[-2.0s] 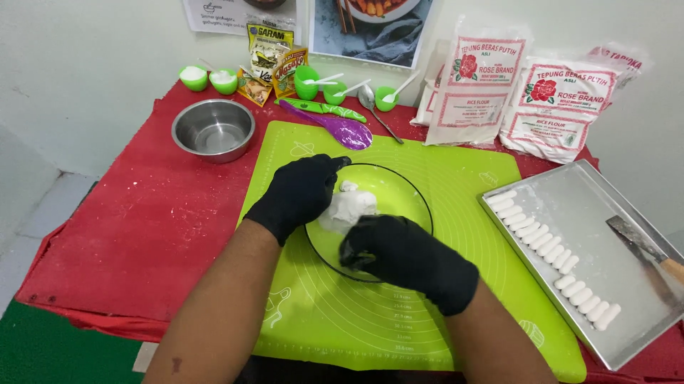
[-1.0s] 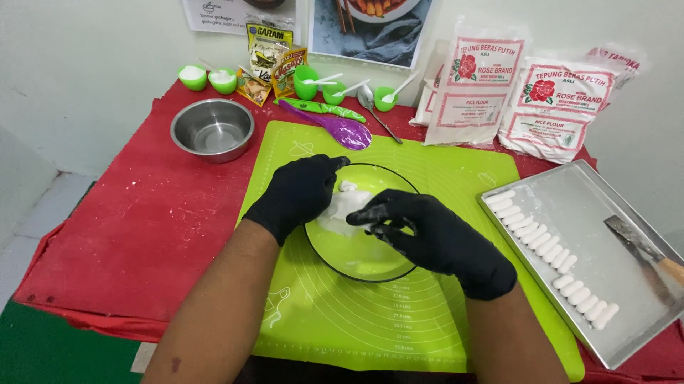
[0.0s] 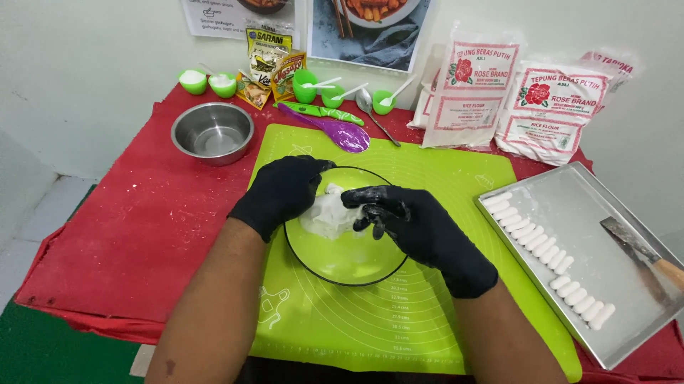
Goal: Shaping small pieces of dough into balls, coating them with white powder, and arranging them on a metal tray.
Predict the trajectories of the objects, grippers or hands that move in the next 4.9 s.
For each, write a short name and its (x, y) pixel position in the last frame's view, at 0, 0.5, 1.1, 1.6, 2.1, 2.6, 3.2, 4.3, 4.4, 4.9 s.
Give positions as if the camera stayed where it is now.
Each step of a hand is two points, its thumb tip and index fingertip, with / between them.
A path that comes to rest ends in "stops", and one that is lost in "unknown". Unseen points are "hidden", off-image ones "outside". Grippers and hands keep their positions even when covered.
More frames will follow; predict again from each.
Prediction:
right hand: (363, 213)/(349, 200) (359, 218)/(352, 197) (373, 197)/(370, 166) (352, 221)/(351, 201) (346, 213)/(347, 203) (350, 205)/(349, 206) (352, 227)/(348, 206) (358, 201)/(353, 195) (362, 198)/(356, 192) (359, 211)/(352, 207)

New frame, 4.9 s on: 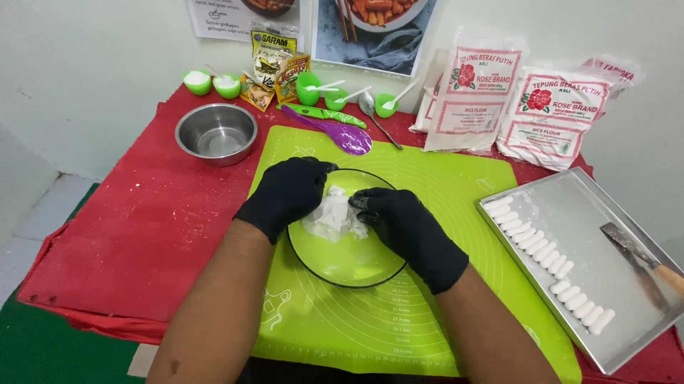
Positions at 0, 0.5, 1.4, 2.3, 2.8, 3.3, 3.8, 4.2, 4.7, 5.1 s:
green plate with black rim holding dough: (349, 228) (351, 228) (350, 227) (239, 225) (178, 230) (160, 220) stops
small white dough piece: hidden hidden (364, 195) (395, 179) (383, 188) hidden hidden hidden hidden hidden
left hand: (324, 174)/(331, 168) (324, 174)/(331, 166) (326, 174)/(329, 165) (177, 190)/(187, 177) (120, 202)/(130, 187) (102, 175)/(97, 153) (371, 178)/(379, 121) (334, 163)/(331, 151) (332, 165)/(332, 152) (330, 157)/(332, 152)
right hand: (362, 213)/(354, 208) (368, 199)/(361, 190) (364, 203)/(358, 181) (387, 186)/(388, 165) (377, 196)/(368, 175) (387, 197)/(374, 179) (371, 205)/(359, 178) (360, 193)/(358, 184) (347, 255)/(345, 247) (364, 193)/(351, 191)

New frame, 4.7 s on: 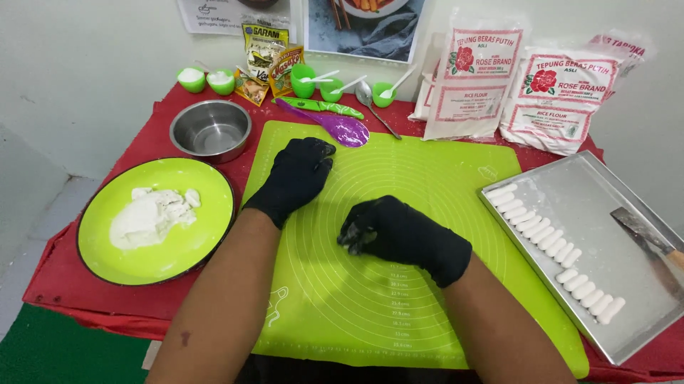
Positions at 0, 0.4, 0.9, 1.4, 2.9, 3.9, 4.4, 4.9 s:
small white dough piece: hidden hidden hidden hidden (354, 186) (384, 168) (391, 185) (395, 161)
right hand: (344, 251)/(343, 243) (361, 187)/(348, 186) (358, 193)/(354, 188) (362, 224)/(360, 221) (357, 190)/(349, 179) (390, 167)/(381, 153) (387, 191)/(382, 176) (400, 169)/(392, 156)

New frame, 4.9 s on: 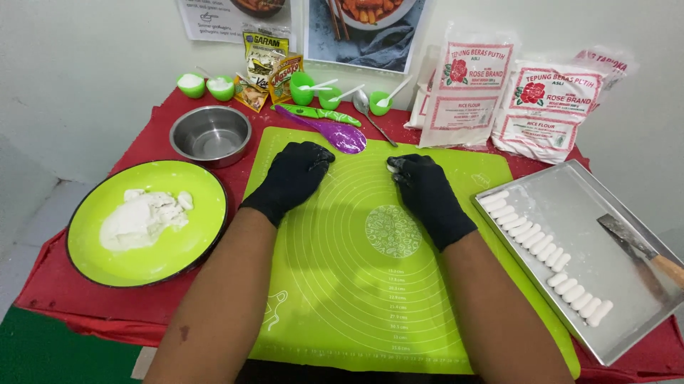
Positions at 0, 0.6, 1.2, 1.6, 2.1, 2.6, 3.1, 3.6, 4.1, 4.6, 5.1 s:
small white dough piece: (391, 167) (374, 198) (371, 189) (359, 214) hidden hidden hidden (390, 173) (402, 186) (417, 231) (395, 257)
right hand: (396, 176)/(388, 163) (371, 201)/(370, 197) (382, 179)/(378, 173) (361, 220)/(362, 208) (381, 181)/(374, 165) (366, 187)/(361, 177) (337, 229)/(337, 220) (390, 176)/(386, 160) (404, 186)/(402, 179) (418, 233)/(419, 227) (392, 267)/(395, 252)

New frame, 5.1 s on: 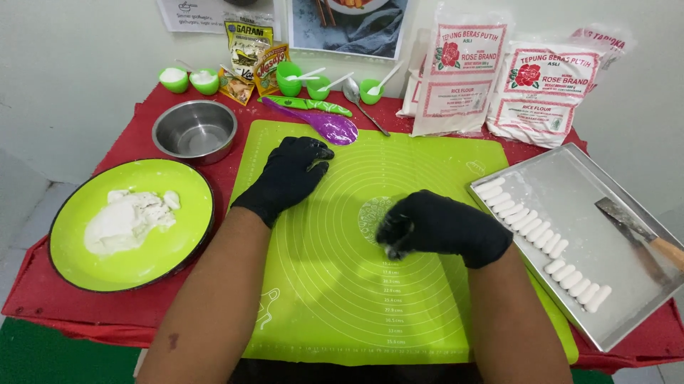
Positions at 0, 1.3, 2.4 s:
small white dough piece: (389, 251) (375, 248) (378, 193)
right hand: (386, 261)/(389, 246) (379, 204)/(377, 199) (376, 197)/(373, 189)

